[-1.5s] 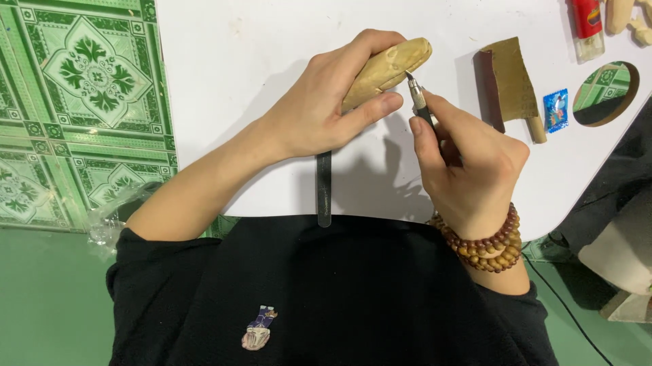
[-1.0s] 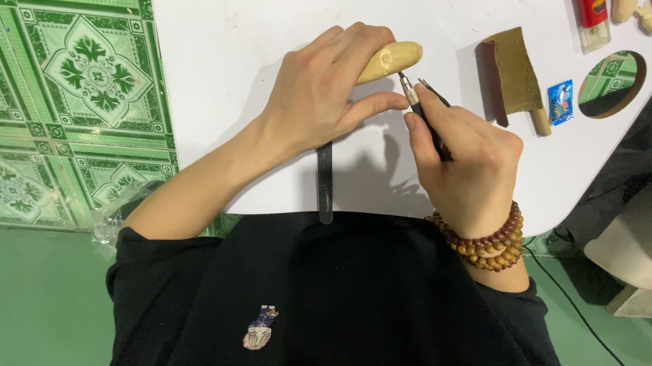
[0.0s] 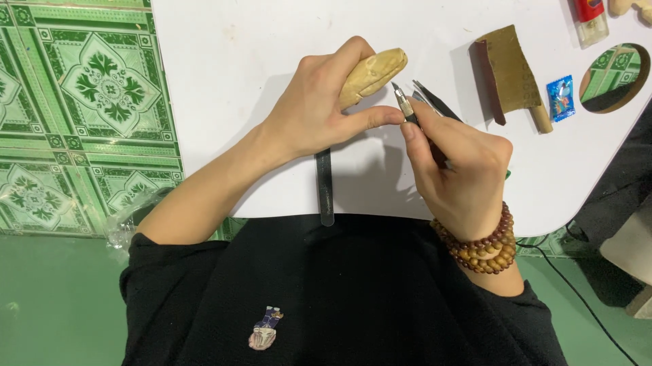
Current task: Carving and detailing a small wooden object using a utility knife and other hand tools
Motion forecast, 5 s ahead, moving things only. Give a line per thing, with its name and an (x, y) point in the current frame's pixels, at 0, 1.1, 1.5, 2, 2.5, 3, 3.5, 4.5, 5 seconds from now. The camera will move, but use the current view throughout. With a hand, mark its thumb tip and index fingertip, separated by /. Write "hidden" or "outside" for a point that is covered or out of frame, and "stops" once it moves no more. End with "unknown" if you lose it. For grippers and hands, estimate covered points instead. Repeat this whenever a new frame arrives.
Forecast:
slim black craft knife: (417, 123) (417, 124) (419, 124) (407, 109) (430, 97) (450, 123) (424, 130) (400, 101) (409, 79)
left hand: (404, 119)/(367, 79) (400, 107)/(363, 77) (399, 109)/(370, 68) (397, 101)/(354, 71) (404, 104)/(356, 71) (399, 115)/(368, 79) (400, 116)/(372, 77) (394, 100)/(358, 60) (401, 85)/(344, 67)
right hand: (411, 122)/(411, 104) (410, 119)/(410, 93) (411, 119)/(410, 98) (404, 112)/(410, 89) (423, 103)/(436, 80) (451, 118)/(446, 90) (416, 123)/(414, 99) (401, 101)/(412, 78) (406, 82)/(419, 65)

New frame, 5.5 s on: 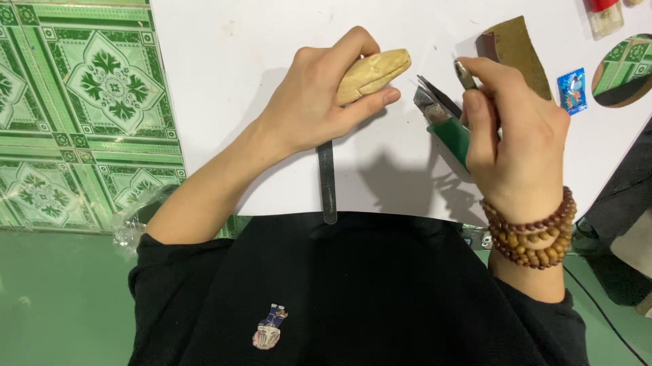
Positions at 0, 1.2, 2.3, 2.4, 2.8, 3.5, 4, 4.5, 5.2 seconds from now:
pale wooden carving with a slit: (372, 75) (386, 69) (383, 82) (384, 83) (386, 85) (387, 86) (386, 81) stops
slim black craft knife: (472, 89) (422, 146) (416, 128) (417, 129) (398, 108) (395, 101) (396, 99) (392, 97) (400, 99)
left hand: (398, 95)/(372, 71) (399, 105)/(386, 49) (394, 120)/(403, 70) (400, 113)/(404, 69) (400, 106)/(404, 75) (403, 105)/(407, 72) (403, 99)/(405, 70) (400, 99)/(404, 71) (404, 101)/(405, 63)
right hand: (479, 89)/(468, 65) (424, 107)/(427, 98) (410, 120)/(398, 108) (410, 121)/(396, 104) (405, 121)/(398, 117) (401, 115)/(403, 108) (401, 109)/(410, 92) (406, 110)/(403, 88) (407, 107)/(418, 95)

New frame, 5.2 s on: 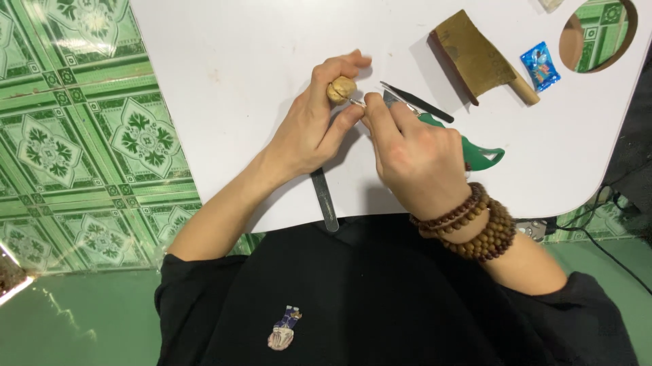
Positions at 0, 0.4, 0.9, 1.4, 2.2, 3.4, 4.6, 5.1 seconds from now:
pale wooden carving with a slit: (341, 90) (339, 96) (345, 94) (352, 105) (339, 89) (324, 105) stops
slim black craft knife: (360, 106) (362, 112) (392, 128) (396, 150) (366, 107) (378, 105) (377, 102) (384, 98)
left hand: (359, 106)/(355, 74) (359, 114)/(347, 73) (358, 113)/(352, 54) (370, 125)/(366, 74) (356, 107)/(346, 57) (311, 71)/(348, 110) (317, 77)/(319, 132) (312, 73)/(341, 117)
right hand: (367, 112)/(375, 99) (362, 115)/(375, 99) (372, 127)/(378, 112) (376, 139)/(360, 151) (369, 115)/(367, 108) (380, 93)/(380, 95) (384, 94)/(377, 91) (388, 91)/(386, 87)

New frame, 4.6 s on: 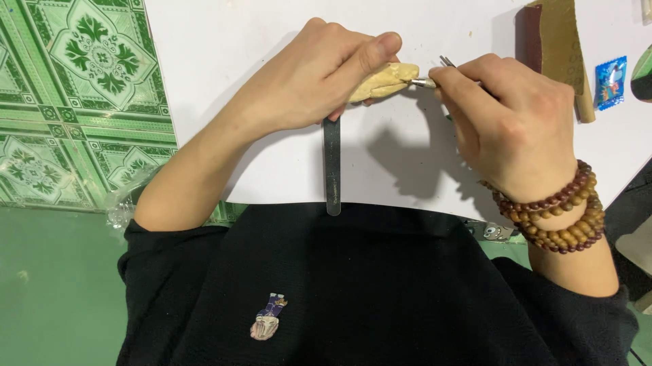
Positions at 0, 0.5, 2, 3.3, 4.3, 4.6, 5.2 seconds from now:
pale wooden carving with a slit: (383, 81) (382, 81) (389, 101) (388, 102) (395, 30) outside hidden
slim black craft knife: (434, 84) (441, 81) (434, 104) (447, 108) (432, 142) stops
green utility knife: (555, 181) (555, 181) (555, 181) (555, 181) (481, 133) (645, 167) hidden
left hand: (394, 38)/(361, 108) (395, 31)/(393, 95) (401, 75)/(350, 115) (400, 69)/(341, 107) (381, 58)/(419, 1) (421, 34)/outside unknown
right hand: (448, 77)/(438, 71) (450, 74)/(449, 68) (450, 91)/(438, 93) (457, 98)/(451, 96) (467, 141)/(494, 113) (632, 168)/(644, 81) unknown

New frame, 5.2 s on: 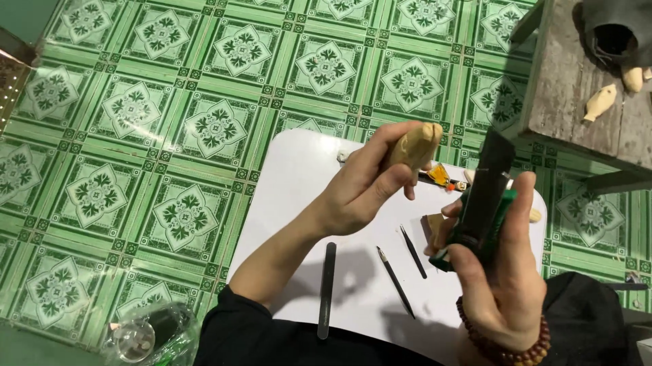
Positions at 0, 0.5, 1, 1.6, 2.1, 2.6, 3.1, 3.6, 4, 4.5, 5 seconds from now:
pale wooden carving with a slit: (413, 147) (413, 137) (411, 140) (400, 141) (398, 147) (397, 147) (397, 149) (374, 147) (370, 154) (375, 153) (380, 147)
green utility knife: (481, 208) (471, 212) (458, 209) (457, 222) (449, 221) (449, 222) (439, 215) (425, 201) (415, 211) (423, 207) (425, 202)
left hand: (405, 170)/(423, 132) (408, 163)/(422, 116) (407, 162)/(425, 116) (396, 166)/(410, 116) (393, 172)/(407, 126) (394, 173)/(404, 125) (394, 173)/(405, 127) (369, 223)/(400, 130) (402, 193)/(393, 143) (407, 189)/(397, 141) (410, 180)/(400, 134)
right hand: (457, 249)/(525, 182) (467, 241)/(505, 198) (463, 241)/(483, 213) (466, 244)/(485, 223) (457, 239)/(474, 222) (458, 241)/(473, 222) (452, 231)/(459, 217) (425, 225)/(436, 197) (419, 228)/(398, 193) (423, 223)/(408, 178) (425, 213)/(413, 173)

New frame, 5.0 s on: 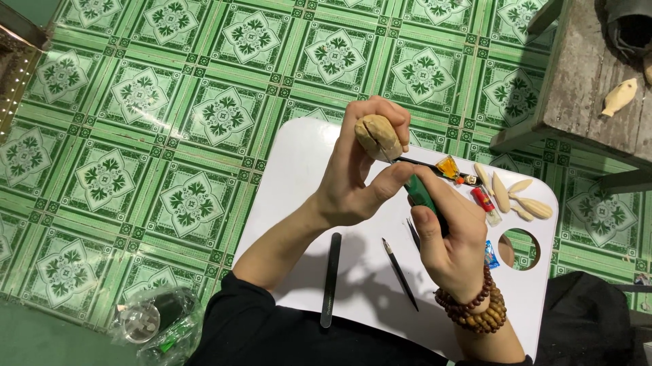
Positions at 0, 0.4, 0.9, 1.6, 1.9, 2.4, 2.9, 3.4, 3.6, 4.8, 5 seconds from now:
pale wooden carving with a slit: (378, 137) (376, 123) (321, 91) (369, 206) (369, 209) (369, 214) stops
green utility knife: (422, 197) (421, 186) (472, 183) (414, 227) (402, 226) (401, 232) (400, 235) (405, 240) (407, 242) (401, 239) (399, 238)
left hand: (407, 169)/(398, 125) (385, 139)/(388, 103) (339, 100)/(332, 81) (378, 176)/(373, 178) (376, 179)/(367, 184) (378, 186)/(362, 192) (378, 191)/(363, 197) stops
right hand: (422, 206)/(410, 169) (434, 200)/(402, 173) (483, 200)/(448, 158) (417, 237)/(415, 222) (406, 231)/(414, 229) (398, 232)/(409, 231) (406, 232)/(414, 236) (427, 239)/(421, 239) (421, 241)/(421, 244) (398, 243)/(408, 238) (396, 238)/(413, 244)

